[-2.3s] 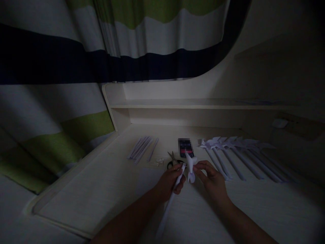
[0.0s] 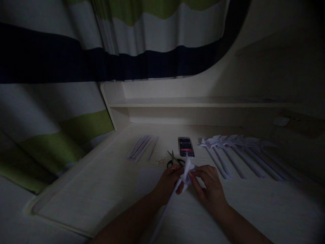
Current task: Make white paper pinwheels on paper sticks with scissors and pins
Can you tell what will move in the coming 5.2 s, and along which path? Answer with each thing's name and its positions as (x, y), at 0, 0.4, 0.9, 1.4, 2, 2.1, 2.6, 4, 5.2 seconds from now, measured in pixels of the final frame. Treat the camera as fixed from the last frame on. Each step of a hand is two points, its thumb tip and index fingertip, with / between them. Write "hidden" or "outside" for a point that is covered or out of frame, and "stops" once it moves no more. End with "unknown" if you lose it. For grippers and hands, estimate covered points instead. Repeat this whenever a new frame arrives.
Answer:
white paper pinwheel on a stick: (180, 180) (173, 175) (164, 169) (166, 168) (207, 148) (207, 148) (207, 149) (203, 148) (204, 152)
left hand: (184, 168)/(183, 175) (177, 165)/(178, 171) (163, 156)/(162, 157) (164, 155)/(162, 155) (173, 165)/(175, 161) (174, 166)/(176, 161) (176, 163)/(179, 164) stops
right hand: (192, 176)/(191, 175) (197, 175)/(193, 169) (170, 195)/(173, 205) (176, 192)/(176, 197) (208, 162)/(207, 165) (208, 163)/(209, 166) (212, 162)/(213, 166) (209, 161)/(208, 163) (209, 161)/(210, 162)

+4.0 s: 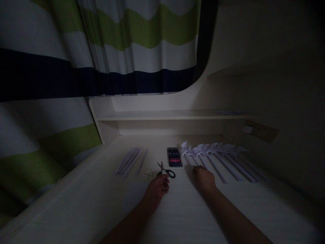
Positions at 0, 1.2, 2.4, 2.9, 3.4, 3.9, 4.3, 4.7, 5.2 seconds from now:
square white paper sheet: (135, 193) (135, 193) (135, 193) (135, 193) (135, 193) (135, 193) (126, 207) (131, 194) (153, 177)
left hand: (165, 176)/(167, 177) (165, 176)/(168, 177) (143, 177)/(144, 176) (145, 195)/(145, 183) (146, 193)/(146, 182) (144, 171)/(142, 171) (130, 164)/(131, 163) (126, 163)/(128, 163) (143, 163)/(150, 170)
right hand: (195, 170)/(195, 172) (195, 170)/(196, 171) (184, 180)/(182, 182) (180, 184)/(178, 186) (171, 195)/(168, 198) (148, 218)/(147, 204) (148, 211)/(147, 207) (154, 200)/(150, 200) (177, 183)/(172, 178)

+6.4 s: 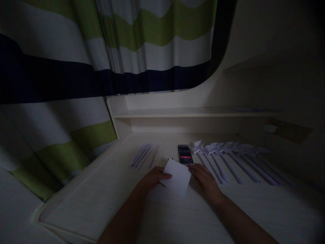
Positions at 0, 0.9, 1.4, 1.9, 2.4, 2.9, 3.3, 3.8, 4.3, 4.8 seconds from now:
square white paper sheet: (176, 178) (176, 169) (160, 157) (157, 156) (157, 155) (169, 160) (174, 163) (176, 163) (180, 168) (180, 169)
black-handled scissors: hidden hidden (175, 167) (180, 172) (182, 166) (179, 177) (183, 184) (197, 163) (200, 164) (204, 163)
left hand: (171, 177)/(172, 177) (175, 171)/(175, 173) (162, 160)/(162, 163) (160, 161)/(159, 161) (160, 160)/(159, 159) (171, 166)/(173, 163) (175, 169)/(179, 173) (174, 167)/(177, 166) (179, 176)/(179, 176) (182, 179)/(181, 177)
right hand: (193, 175)/(188, 170) (187, 170)/(188, 179) (183, 179)/(180, 172) (190, 179)/(186, 177) (194, 175)/(189, 169) (181, 181)/(181, 177) (182, 182)/(178, 178) (188, 170)/(192, 163) (191, 168)/(196, 161) (195, 165)/(198, 159)

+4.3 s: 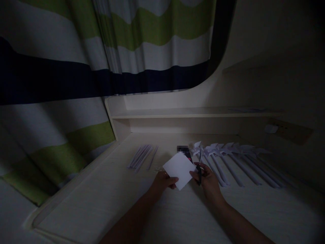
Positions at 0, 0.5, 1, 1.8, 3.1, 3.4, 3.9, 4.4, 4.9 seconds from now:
square white paper sheet: (179, 170) (179, 171) (160, 158) stops
black-handled scissors: (200, 167) (203, 165) (184, 177) (186, 177) (178, 183) stops
left hand: (178, 179)/(178, 179) (181, 182)/(180, 180) (166, 166)/(166, 168) (169, 169)/(168, 168) (167, 166)/(167, 167) (166, 165)/(166, 166) (166, 166)/(167, 165) (166, 166)/(166, 168) (167, 167)/(168, 169)
right hand: (190, 171)/(195, 164) (194, 167)/(198, 162) (180, 180)/(180, 174) (181, 179)/(181, 173) (174, 189)/(173, 182) (174, 190)/(172, 183) (175, 188)/(174, 180) (175, 188)/(173, 182) (177, 188)/(173, 184)

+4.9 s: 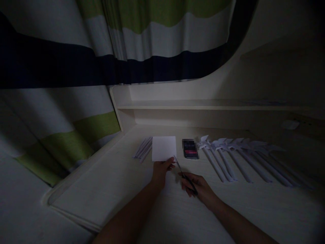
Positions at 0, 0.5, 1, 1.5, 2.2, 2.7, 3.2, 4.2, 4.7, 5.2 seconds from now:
square white paper sheet: (164, 149) (165, 149) (165, 149) (166, 149) (166, 149) (169, 151) (170, 151) stops
left hand: (173, 158)/(173, 160) (174, 159)/(175, 162) (174, 159)/(175, 162) (175, 160)/(176, 163) (175, 160)/(175, 161) (177, 162)/(178, 165) (178, 163)/(178, 165) (179, 164)/(180, 166) (173, 158)/(173, 160) (173, 158)/(172, 159)

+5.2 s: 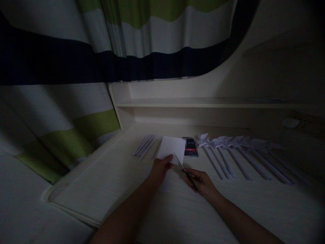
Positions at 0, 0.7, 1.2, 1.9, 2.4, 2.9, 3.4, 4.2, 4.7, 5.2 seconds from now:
square white paper sheet: (172, 150) (171, 150) (167, 149) (190, 158) (190, 157) (174, 150) (167, 145) (169, 146) stops
black-handled scissors: (184, 170) (184, 172) (190, 168) (210, 160) (212, 162) (199, 165) (184, 173) stops
left hand: (173, 156)/(172, 157) (172, 156)/(171, 158) (168, 154)/(167, 155) (171, 153)/(176, 161) (188, 176)/(189, 170) (178, 159)/(179, 167) (173, 155)/(175, 160) (175, 157)/(176, 161) stops
right hand: (183, 177)/(180, 172) (182, 178)/(179, 172) (188, 169)/(186, 166) (201, 161)/(203, 154) (202, 162)/(206, 157) (190, 168)/(192, 161) (182, 179)/(177, 173) stops

